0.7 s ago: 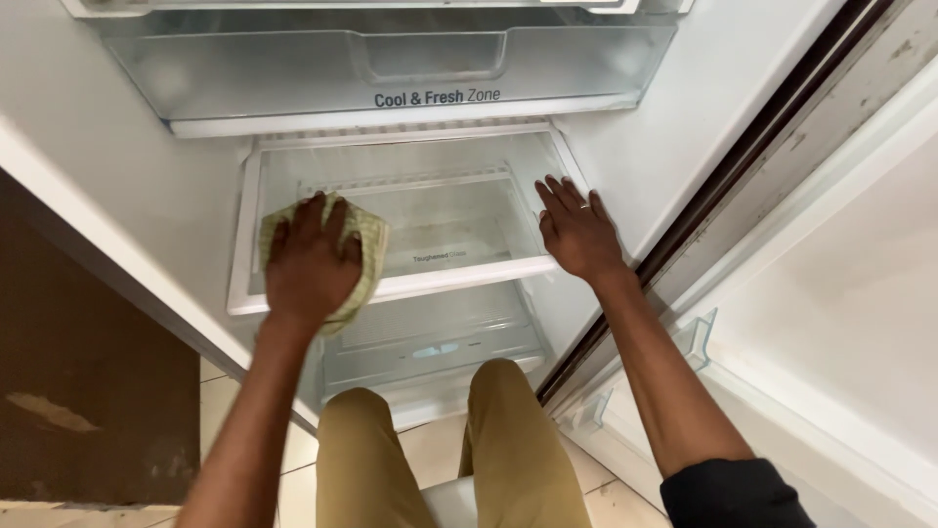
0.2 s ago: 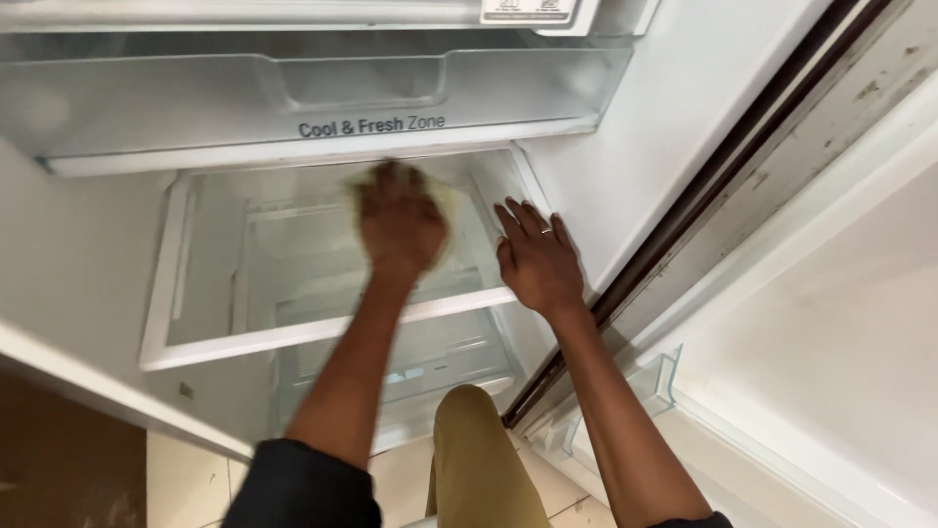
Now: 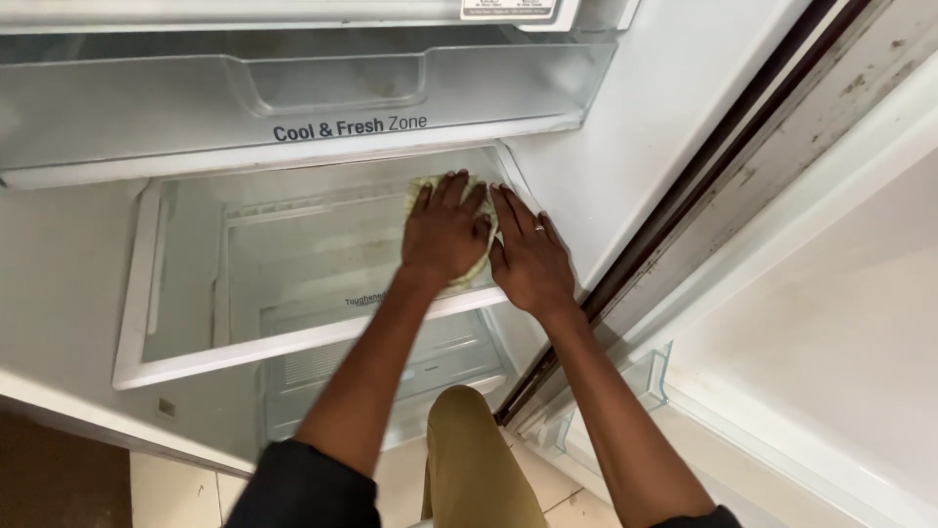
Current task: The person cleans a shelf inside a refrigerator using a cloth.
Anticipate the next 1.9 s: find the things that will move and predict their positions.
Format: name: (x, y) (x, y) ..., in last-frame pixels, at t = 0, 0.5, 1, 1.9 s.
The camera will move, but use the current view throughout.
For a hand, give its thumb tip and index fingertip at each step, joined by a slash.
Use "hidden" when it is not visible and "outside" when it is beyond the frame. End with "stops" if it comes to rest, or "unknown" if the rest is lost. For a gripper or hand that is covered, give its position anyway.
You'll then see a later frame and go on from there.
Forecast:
light green checked cloth: (453, 227) (270, 198) (316, 197) (393, 194)
left hand: (482, 218)/(476, 182) (348, 136)/(331, 107) (475, 152)/(453, 152) (396, 166)/(378, 159)
right hand: (497, 245)/(497, 189) (490, 247)/(486, 210) (476, 248)/(474, 210) (487, 253)/(484, 218)

